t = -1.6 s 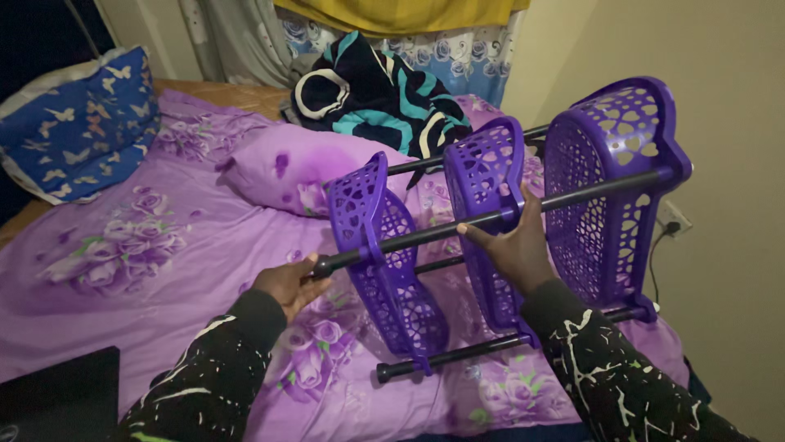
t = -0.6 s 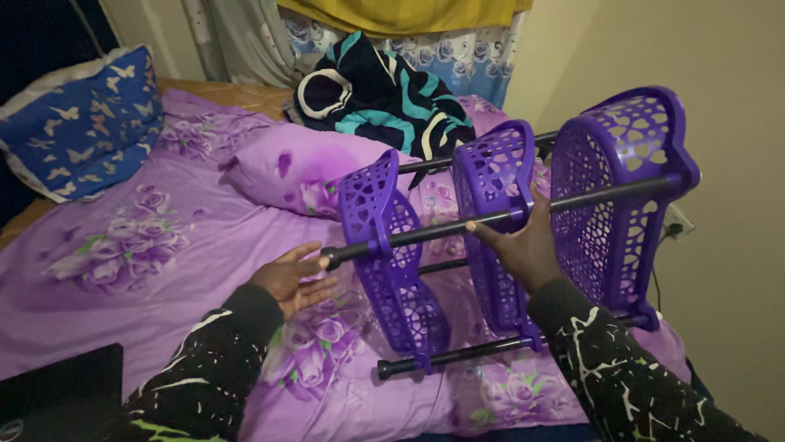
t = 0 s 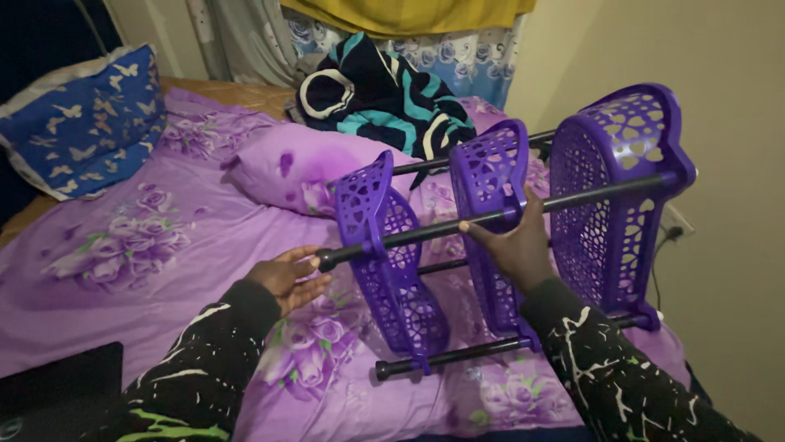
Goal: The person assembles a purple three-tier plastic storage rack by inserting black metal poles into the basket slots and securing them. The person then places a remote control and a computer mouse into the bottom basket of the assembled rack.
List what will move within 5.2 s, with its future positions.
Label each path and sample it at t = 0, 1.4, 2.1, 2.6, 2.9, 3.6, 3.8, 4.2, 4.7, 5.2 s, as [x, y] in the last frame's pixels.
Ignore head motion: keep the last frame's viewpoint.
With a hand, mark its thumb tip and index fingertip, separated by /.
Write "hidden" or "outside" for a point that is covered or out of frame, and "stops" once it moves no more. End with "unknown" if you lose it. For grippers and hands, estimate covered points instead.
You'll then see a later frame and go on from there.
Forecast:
purple three-tier storage rack: [503, 233] [474, 226] [487, 232] [469, 216] [461, 211] [450, 205] [457, 226] [456, 248] [446, 250] [451, 257]
black metal pole: [472, 352] [464, 345] [456, 327] [455, 331] [456, 331] [475, 322] [483, 326] [473, 331] [466, 302] [443, 259]
short black rack foot: [391, 370] [383, 368] [367, 334] [376, 352] [378, 360] [389, 394] [396, 420] [391, 423] [391, 385] [357, 314]
left hand: [314, 262]/[319, 251] [358, 236]/[354, 231] [331, 220]/[328, 201] [341, 224]/[321, 207] [332, 242]/[306, 208] [322, 217]/[305, 195] [316, 223]/[304, 203] [322, 247]/[317, 232] [381, 334]/[367, 331] [356, 337]/[350, 323]
right hand: [463, 227]/[525, 183] [537, 306]/[537, 316] [522, 320]/[512, 314] [513, 328]/[514, 317] [515, 316]/[516, 307] [545, 255]/[551, 246] [549, 250]/[548, 245] [534, 259]/[532, 255] [519, 240]/[519, 239] [501, 237]/[500, 224]

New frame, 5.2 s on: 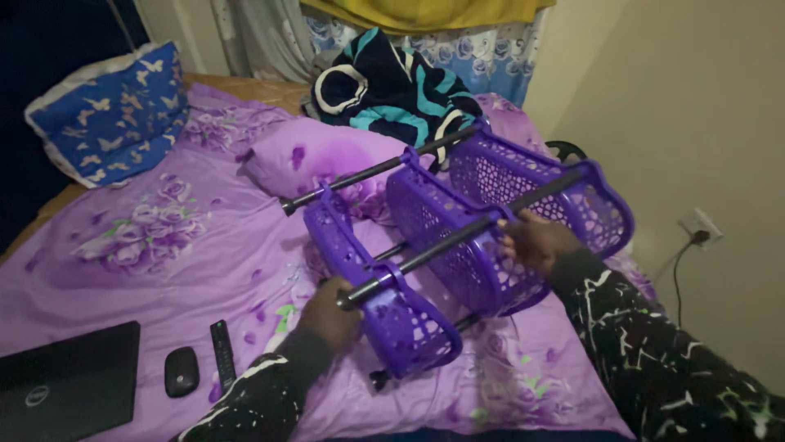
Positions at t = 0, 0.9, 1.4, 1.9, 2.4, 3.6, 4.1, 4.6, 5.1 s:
purple three-tier storage rack: [454, 243] [501, 275] [510, 279] [509, 275] [517, 279] [517, 278] [519, 275] [519, 268] [518, 277]
black metal pole: [446, 244] [453, 215] [468, 214] [468, 208] [481, 210] [467, 208] stops
short black rack foot: [359, 295] [363, 242] [366, 239] [318, 226] [415, 214] [389, 212] [394, 206] [388, 208] [388, 202]
left hand: [357, 316]/[353, 303] [373, 253]/[356, 246] [382, 247]/[368, 240] [335, 235]/[327, 245] [434, 231]/[419, 235] [414, 223]/[404, 220] [410, 220]/[398, 215] [415, 219]/[399, 221] [411, 215]/[405, 204]
right hand: [506, 225]/[505, 212] [491, 205]/[496, 214] [440, 207]/[433, 222] [437, 197]/[430, 214] [448, 202]/[439, 202] [465, 188]/[452, 195] [471, 195]/[461, 201] [474, 198]/[465, 193] [468, 198]/[460, 201]

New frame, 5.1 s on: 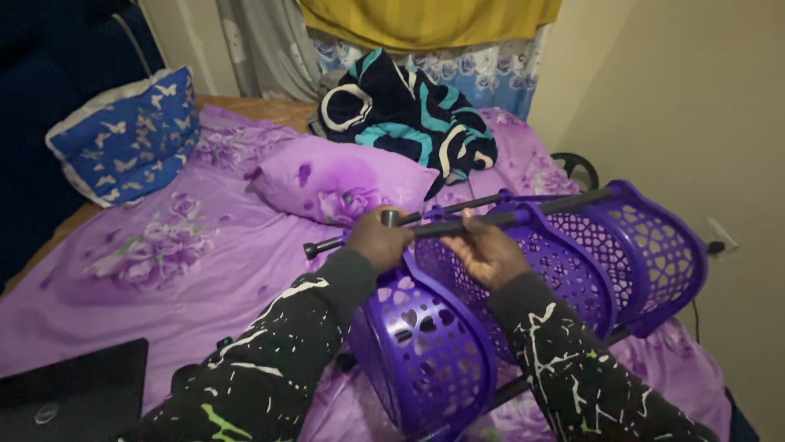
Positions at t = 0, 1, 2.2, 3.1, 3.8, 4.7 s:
purple three-tier storage rack: [521, 295] [504, 289] [504, 290] [518, 316] [495, 292] [495, 292]
black metal pole: [464, 226] [463, 229] [435, 226] [365, 213] [457, 213] [415, 240]
short black rack foot: [389, 220] [382, 221] [365, 229] [303, 243] [374, 247] [382, 249]
left hand: [412, 233]/[406, 221] [416, 241]/[411, 231] [391, 224]/[387, 218] [327, 220]/[337, 233] [390, 248]/[383, 255] [397, 262]/[382, 263]
right hand: [469, 215]/[462, 218] [505, 234]/[510, 205] [445, 240]/[441, 198] [389, 290]/[394, 271] [465, 207]/[457, 213] [398, 222]/[395, 229]

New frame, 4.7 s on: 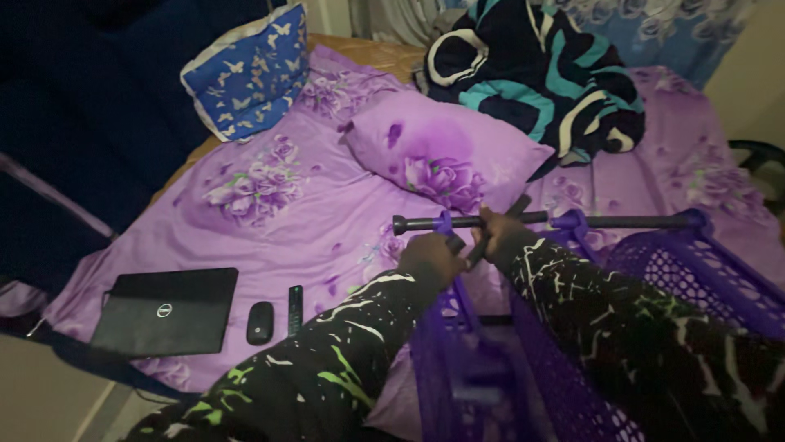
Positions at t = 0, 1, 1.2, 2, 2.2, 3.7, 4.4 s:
purple three-tier storage rack: [577, 331] [577, 331] [577, 331] [594, 359] [587, 352] stops
black metal pole: [497, 232] [529, 218] [555, 219] [520, 219] [575, 196] [555, 224] [542, 222]
short black rack foot: [454, 246] [484, 252] [458, 223] [432, 205] [426, 210] [438, 207] [443, 231]
left hand: [468, 266]/[451, 260] [493, 266]/[491, 262] [470, 237]/[464, 228] [455, 217]/[452, 211] [454, 220]/[452, 215] [454, 223]/[449, 224] [442, 252]/[438, 244]
right hand: [482, 207]/[476, 214] [515, 198]/[497, 222] [526, 209]/[518, 227] [521, 233]/[521, 220] [548, 229]/[557, 222] [558, 250]/[566, 252] [549, 244]/[541, 231]

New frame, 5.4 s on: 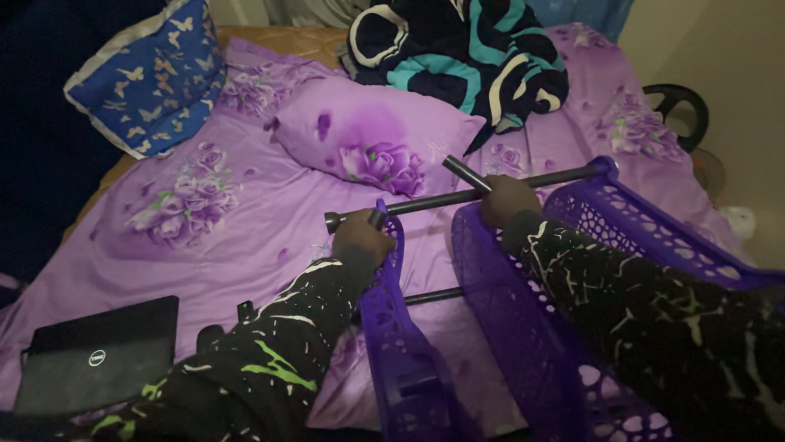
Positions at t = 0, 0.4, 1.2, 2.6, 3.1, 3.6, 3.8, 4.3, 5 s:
purple three-tier storage rack: [534, 307] [535, 314] [561, 306] [597, 361] [596, 349] stops
black metal pole: [477, 182] [477, 184] [475, 230] [459, 240] [435, 218] [449, 131] [475, 138] [511, 206] [500, 218]
short black rack foot: [377, 219] [390, 223] [411, 214] [396, 231] [376, 210] [390, 109] [432, 102] [520, 169] [513, 184]
left hand: [392, 241]/[383, 232] [391, 240]/[390, 231] [407, 221]/[401, 215] [443, 224]/[434, 221] [414, 199]/[405, 191] [462, 120]/[445, 79] [495, 132]/[481, 98] [497, 218]/[497, 182] [490, 223]/[484, 196]
right hand: [488, 200]/[483, 193] [484, 201]/[479, 193] [452, 229]/[453, 234] [442, 346]/[449, 315] [441, 290]/[465, 284] [441, 288]/[472, 266] [437, 294]/[469, 256] [441, 297]/[459, 232] [442, 288]/[468, 297]

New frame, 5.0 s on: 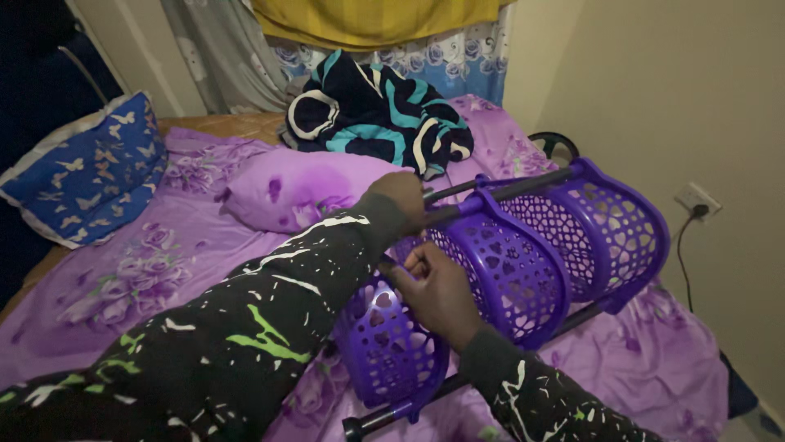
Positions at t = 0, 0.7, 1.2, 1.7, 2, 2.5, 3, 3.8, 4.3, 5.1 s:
purple three-tier storage rack: [493, 280] [488, 278] [490, 284] [485, 282] [487, 279] [472, 274] [471, 276] [471, 280] [469, 280] [464, 277]
black metal pole: [423, 222] [428, 217] [418, 223] [413, 216] [419, 211] [391, 209] [383, 213] [385, 219] [379, 223] [373, 229]
short black rack foot: [426, 196] [432, 196] [423, 217] [427, 199] [405, 184] [317, 222] [330, 231] [320, 237] [303, 239] [301, 240]
left hand: [416, 226]/[409, 209] [421, 222]/[416, 205] [408, 222]/[413, 216] [420, 219]/[407, 207] [409, 209]/[395, 198] [344, 225]/[323, 205] [354, 236]/[330, 207] [346, 245]/[335, 225] [332, 246]/[324, 225] [331, 247]/[324, 227]
right hand: [386, 268]/[407, 272] [468, 205]/[487, 185] [472, 227]/[471, 195] [442, 230]/[446, 201] [439, 221]/[441, 200] [424, 216]/[426, 198] [377, 230]/[364, 208] [399, 230]/[384, 210] [387, 238]/[374, 216] [381, 241]/[366, 221]

